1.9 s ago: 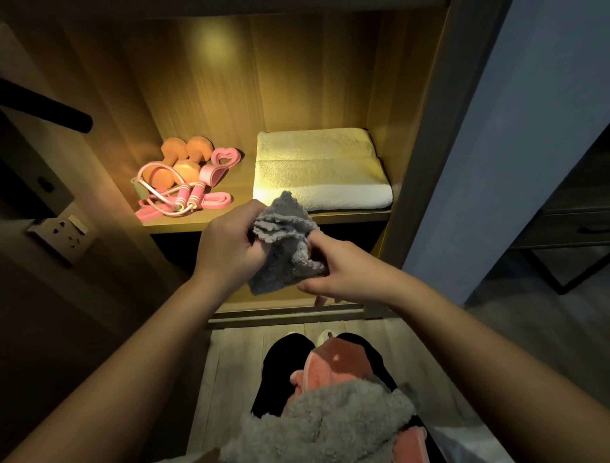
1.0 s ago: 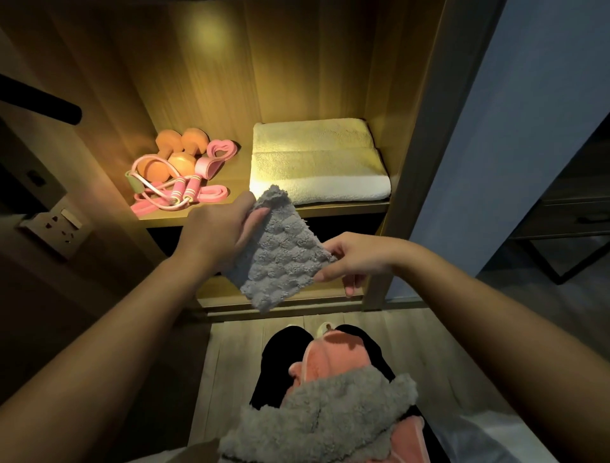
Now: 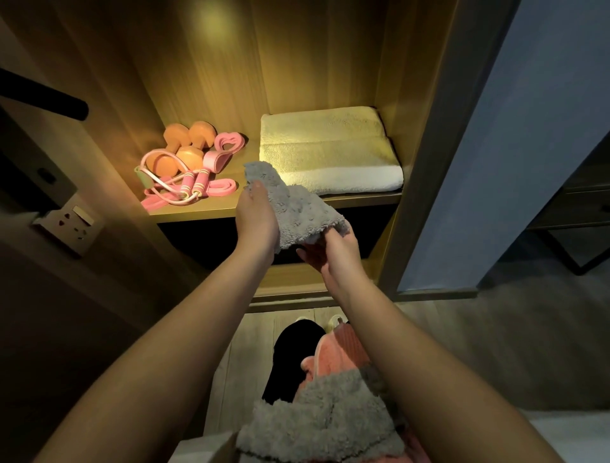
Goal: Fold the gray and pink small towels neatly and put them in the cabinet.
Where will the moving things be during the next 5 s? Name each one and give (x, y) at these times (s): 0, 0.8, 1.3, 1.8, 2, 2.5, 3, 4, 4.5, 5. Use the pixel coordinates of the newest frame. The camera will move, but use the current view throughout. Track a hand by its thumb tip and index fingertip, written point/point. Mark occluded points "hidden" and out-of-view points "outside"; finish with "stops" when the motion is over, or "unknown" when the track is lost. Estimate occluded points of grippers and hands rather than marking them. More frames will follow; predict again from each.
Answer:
small gray towel: (294, 210) (295, 221) (306, 223) (309, 188) (297, 158) (291, 158) (292, 164) (290, 158) stops
small gray towel: (322, 422) (322, 422) (322, 422) (322, 422) (322, 422) (322, 422) (322, 422) (322, 422) (322, 422) (329, 440)
left hand: (254, 178)/(273, 188) (254, 183)/(264, 198) (269, 192)/(276, 217) (277, 180)/(279, 191) (270, 154)/(267, 162) (263, 151)/(253, 159) (283, 159)/(274, 145) (287, 241)/(275, 216) (301, 281)/(299, 266) (331, 381)/(313, 387)
right hand: (316, 223)/(318, 212) (329, 212)/(308, 222) (343, 190)/(335, 211) (331, 169)/(323, 179) (328, 143)/(324, 156) (316, 146)/(327, 137) (299, 160)/(307, 146) (331, 249)/(338, 224) (334, 291)/(333, 269) (329, 381)/(337, 379)

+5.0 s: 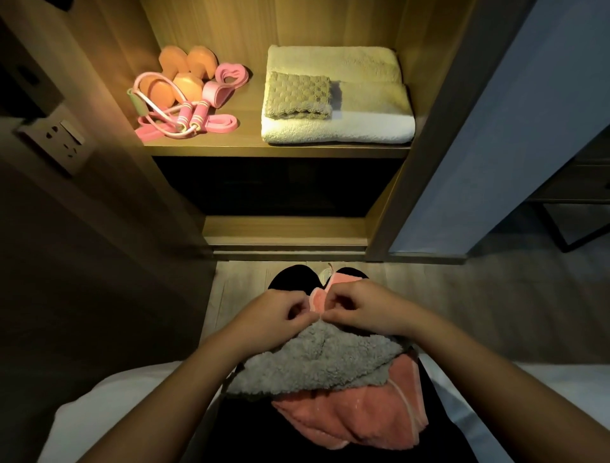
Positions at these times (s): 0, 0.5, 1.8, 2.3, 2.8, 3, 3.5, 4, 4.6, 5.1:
small gray towel: (298, 95) (298, 95) (298, 95) (297, 92) (290, 55) (288, 30) (296, 51) stops
small gray towel: (316, 361) (320, 350) (321, 173) (302, 158) (297, 149) (295, 150) (295, 149) (303, 120) (328, 115) (328, 127)
left hand: (322, 314)/(304, 319) (323, 300)/(303, 304) (327, 148)/(325, 158) (308, 125)/(308, 136) (304, 116)/(302, 131) (304, 115)/(303, 131) (305, 113)/(302, 130) (313, 71)/(315, 76) (274, 79)/(277, 80) (308, 95)/(309, 80)
right hand: (320, 314)/(327, 314) (343, 306)/(349, 302) (331, 129)/(329, 136) (315, 84)/(326, 93) (307, 52)/(304, 55) (302, 23)/(299, 34) (321, 48)/(321, 54) (325, 105)/(323, 100) (391, 76)/(389, 84) (351, 90)/(355, 76)

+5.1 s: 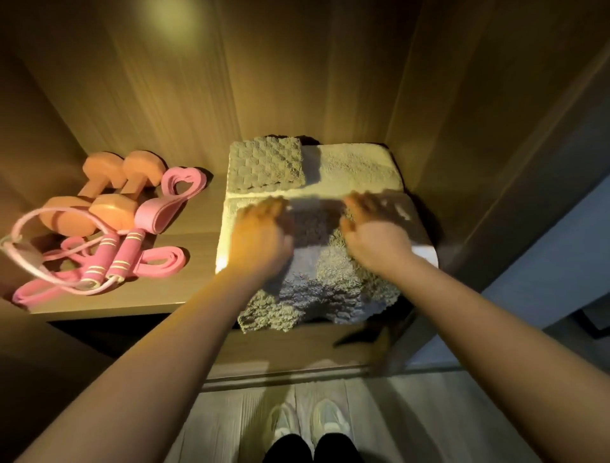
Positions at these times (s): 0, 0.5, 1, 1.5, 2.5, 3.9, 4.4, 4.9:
small gray towel: (315, 265) (318, 270) (318, 264) (318, 263) (325, 296) (317, 243) (315, 239) (328, 278)
left hand: (284, 226)/(284, 203) (259, 243)/(245, 222) (256, 323)/(242, 309) (259, 324)/(257, 324) (220, 353)/(244, 335) (249, 218)/(241, 211) (237, 213)/(225, 196) (231, 268)/(227, 237)
right hand: (344, 216)/(346, 193) (383, 244)/(395, 232) (380, 310)/(387, 300) (366, 317)/(373, 312) (440, 342)/(416, 326) (371, 209)/(392, 209) (391, 206)/(398, 212) (448, 231)/(433, 227)

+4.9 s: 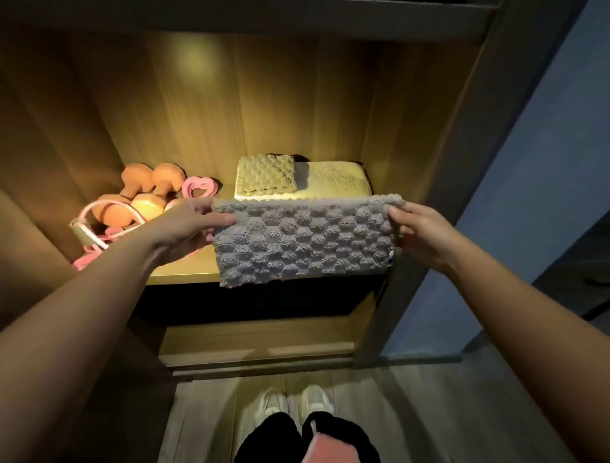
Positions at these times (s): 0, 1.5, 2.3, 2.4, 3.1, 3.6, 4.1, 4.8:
small gray towel: (305, 241) (304, 225) (312, 228) (315, 228) (312, 227) (305, 225) (277, 220) (266, 221)
left hand: (245, 224)/(240, 214) (296, 225)/(292, 208) (317, 223)/(310, 200) (316, 226)/(306, 205) (306, 223)/(293, 204) (305, 223)/(291, 202) (284, 190)/(292, 196) (246, 220)/(234, 219)
right hand: (384, 213)/(375, 211) (311, 225)/(309, 208) (349, 225)/(357, 208) (349, 225)/(356, 208) (364, 241)/(358, 248) (343, 220)/(350, 228) (283, 227)/(285, 200) (287, 246)/(276, 217)

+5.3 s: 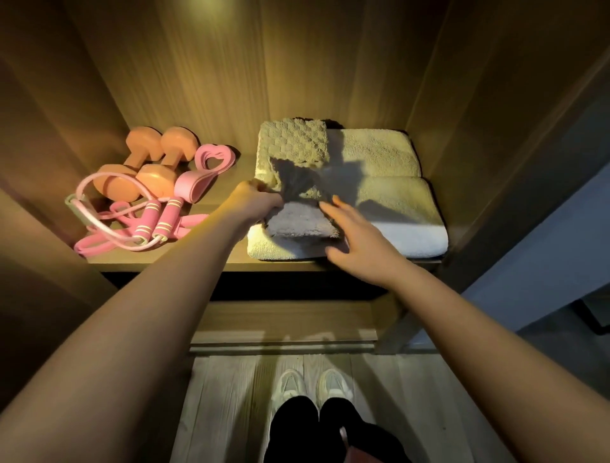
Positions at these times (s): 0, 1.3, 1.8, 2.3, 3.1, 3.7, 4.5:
small gray towel: (299, 202) outside outside outside outside outside (300, 429)
left hand: (281, 207)/(275, 199) outside outside outside outside outside (229, 386)/(243, 368)
right hand: (325, 247)/(321, 201) outside outside outside outside outside (322, 450)/(349, 393)

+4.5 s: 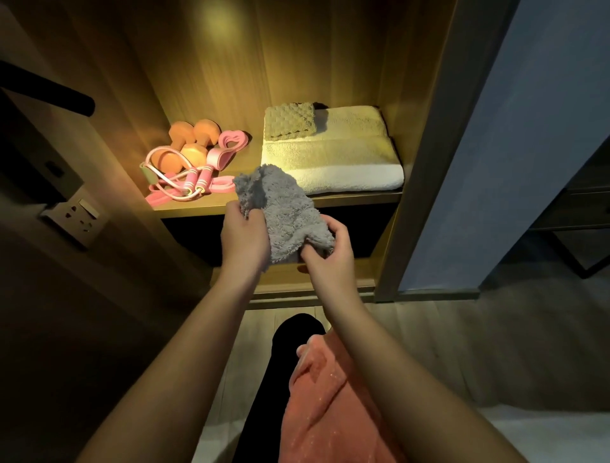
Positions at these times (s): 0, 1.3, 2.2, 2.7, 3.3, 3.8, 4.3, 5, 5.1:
small gray towel: (284, 212) (298, 244) (304, 181) (292, 105) (291, 115) stops
small pink towel: (332, 409) (332, 409) (332, 409) (332, 409) (332, 409) (332, 409) (332, 409) (346, 442) (345, 440)
left hand: (251, 207)/(258, 204) (266, 223)/(269, 233) (275, 164)/(276, 175) (267, 111)/(270, 103) (272, 109)/(262, 99) (276, 140)/(261, 126) (305, 266)/(290, 242) (324, 349)/(321, 330) (320, 348)/(322, 331)
right hand: (300, 242)/(314, 217) (330, 221)/(323, 235) (328, 160)/(328, 173) (299, 104)/(313, 96) (303, 112)/(315, 103) (319, 141)/(328, 129) (338, 270)/(343, 243) (348, 346)/(349, 323) (352, 347)/(347, 322)

